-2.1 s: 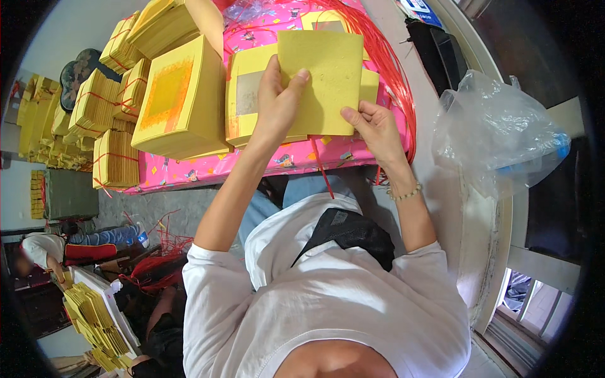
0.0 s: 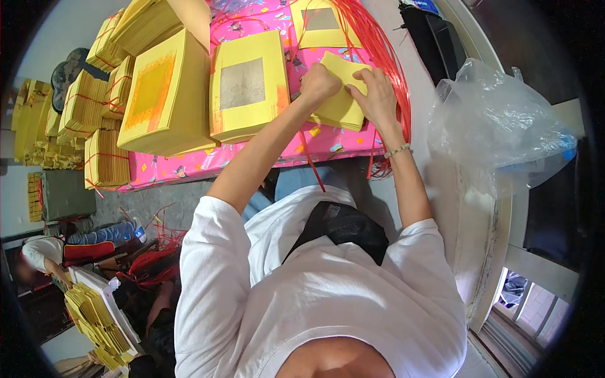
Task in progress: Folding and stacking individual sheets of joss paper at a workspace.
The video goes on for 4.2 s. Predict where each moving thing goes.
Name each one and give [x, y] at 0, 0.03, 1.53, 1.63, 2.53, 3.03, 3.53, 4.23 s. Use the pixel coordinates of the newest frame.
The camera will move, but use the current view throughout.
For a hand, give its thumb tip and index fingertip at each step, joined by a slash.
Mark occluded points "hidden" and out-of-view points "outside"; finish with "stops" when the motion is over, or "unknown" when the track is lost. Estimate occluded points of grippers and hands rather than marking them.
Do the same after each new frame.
yellow joss paper with silver square: [342, 90] [341, 89] [313, 82] stops
yellow joss paper with silver square: [246, 83] [246, 83] [259, 79] [259, 80] [258, 80] [258, 76] [250, 75] [271, 70]
left hand: [339, 83]/[324, 75] [339, 83]/[324, 75] [261, 120]/[263, 109] [260, 119]/[263, 109] [261, 117]/[261, 111] [250, 109]/[254, 94] [212, 98]/[217, 85] [242, 86]/[226, 66]
right hand: [350, 88]/[359, 76] [350, 88]/[358, 77] [292, 106]/[298, 101] [293, 104]/[297, 101] [289, 103]/[296, 101] [279, 82]/[284, 81] [259, 93]/[273, 34] [264, 95]/[263, 58]

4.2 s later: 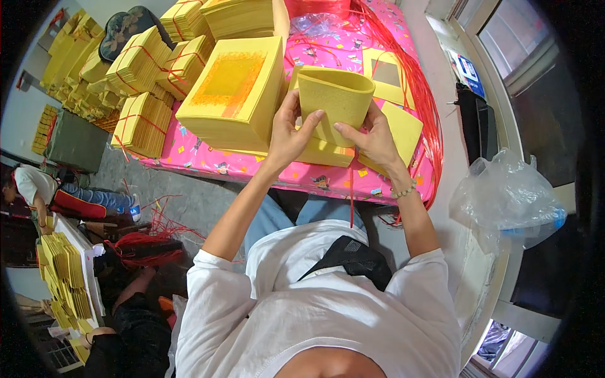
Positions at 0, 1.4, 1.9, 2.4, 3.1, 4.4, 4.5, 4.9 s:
yellow joss paper with silver square: [333, 104] [358, 115] [386, 143] [415, 144] [439, 131] [408, 145] [408, 145] [401, 134]
left hand: [322, 112]/[313, 87] [342, 103]/[337, 83] [348, 123]/[346, 101] [369, 105]/[367, 93] [392, 92]/[389, 85] [387, 128]/[375, 119] [387, 128]/[375, 118] [378, 122]/[373, 101]
right hand: [338, 127]/[345, 94] [367, 106]/[363, 93] [396, 110]/[387, 107] [401, 123]/[393, 125] [408, 137]/[403, 139] [397, 148]/[408, 130] stops

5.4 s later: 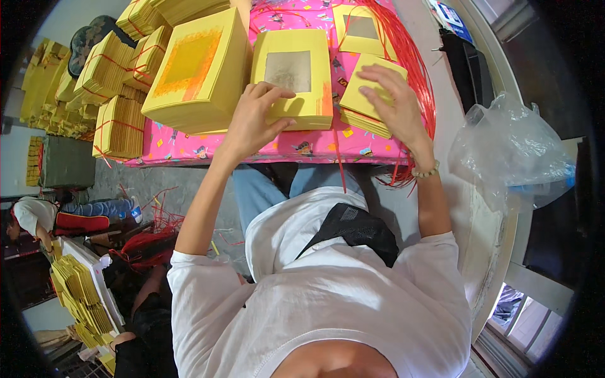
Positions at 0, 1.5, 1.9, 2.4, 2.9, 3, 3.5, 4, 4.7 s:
yellow joss paper with silver square: [290, 73] [293, 69] [316, 57] [319, 72] [324, 72] [326, 70] [329, 68] [331, 65] [355, 86]
left hand: [290, 120]/[291, 96] [295, 107]/[291, 92] [277, 89]/[282, 75] [286, 73]/[266, 45] [302, 58]/[303, 52] [306, 57]/[308, 53] [310, 59]/[308, 50] [319, 52]/[316, 47] [344, 66]/[344, 53]
right hand: [364, 92]/[365, 74] [322, 92]/[327, 88] [321, 83]/[346, 39] [312, 96]/[321, 58] [332, 63]/[329, 51] [333, 61]/[331, 51] [332, 63]/[331, 47] [341, 48]/[332, 50] [395, 61]/[384, 62]

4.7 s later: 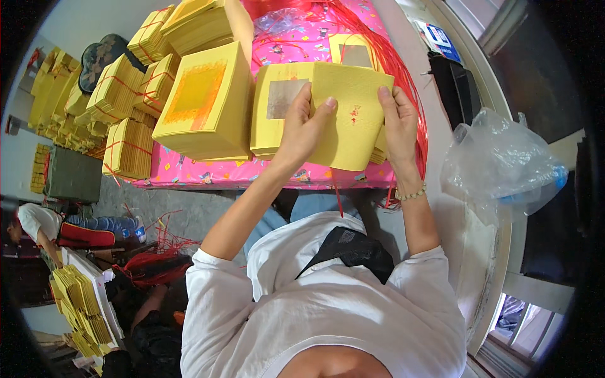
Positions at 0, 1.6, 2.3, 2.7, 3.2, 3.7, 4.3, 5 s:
yellow joss paper with silver square: [348, 115] [374, 117] [373, 123] [373, 123] [373, 125] [374, 125] [366, 112] [366, 112]
left hand: [334, 99]/[334, 86] [362, 100]/[356, 100] [369, 113]/[350, 90] [367, 157]/[354, 111] [366, 159]/[354, 116] [364, 159]/[356, 118] [345, 148]/[349, 110] [286, 149]/[285, 138]
right hand: [381, 90]/[371, 92] [380, 131]/[385, 139] [373, 109]/[385, 92] [373, 109]/[386, 92] [374, 112]/[387, 95] [376, 113]/[387, 96] [380, 96]/[391, 78] [319, 144]/[326, 136]

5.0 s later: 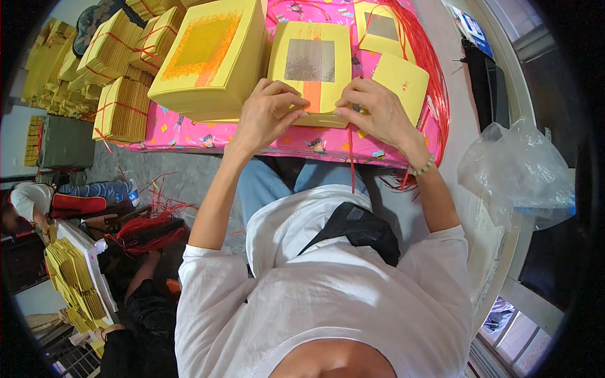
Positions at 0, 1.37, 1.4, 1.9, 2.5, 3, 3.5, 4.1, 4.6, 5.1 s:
yellow joss paper with silver square: [310, 63] [332, 53] [334, 57] [337, 71] [344, 79] [346, 56] [340, 59] [352, 66] [372, 82] [379, 100]
left hand: [302, 114]/[302, 103] [292, 83]/[296, 68] [297, 85]/[301, 69] [309, 75]/[284, 40] [331, 65]/[334, 63] [324, 58]/[327, 49] [325, 54]/[324, 42] [342, 55]/[338, 47] [356, 76]/[356, 54] [362, 92]/[361, 70]
right hand: [341, 113]/[349, 105] [346, 76]/[369, 44] [346, 78]/[367, 44] [335, 101]/[339, 62] [357, 69]/[352, 58] [353, 62]/[359, 38] [349, 67]/[348, 53] [361, 70]/[356, 59] [378, 99]/[382, 71] [407, 91]/[398, 78]

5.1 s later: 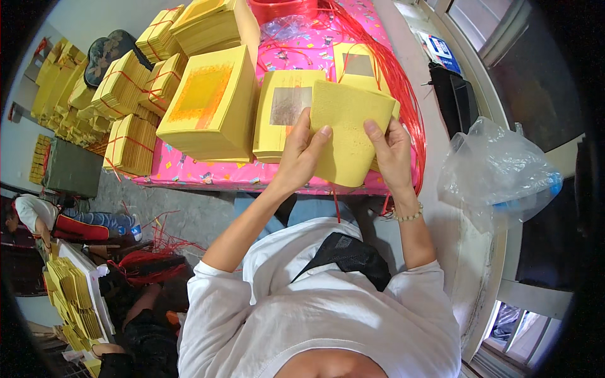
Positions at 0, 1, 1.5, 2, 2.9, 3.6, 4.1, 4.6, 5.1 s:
yellow joss paper with silver square: [348, 132] [340, 128] [343, 124] [367, 116] [372, 130] [368, 117] stops
left hand: [330, 128]/[330, 109] [323, 119]/[323, 103] [323, 110]/[322, 96] [359, 103]/[357, 103] [364, 119]/[351, 108] [297, 140]/[298, 125] [291, 153]/[290, 140] [284, 152]/[287, 139] [286, 144]/[286, 140]
right hand: [369, 121]/[363, 111] [356, 141]/[350, 135] [361, 146]/[356, 144] [385, 111]/[393, 108] [383, 126]/[395, 111] [384, 112]/[396, 99] [323, 152]/[325, 137] [322, 142]/[326, 138] [324, 136]/[328, 135]

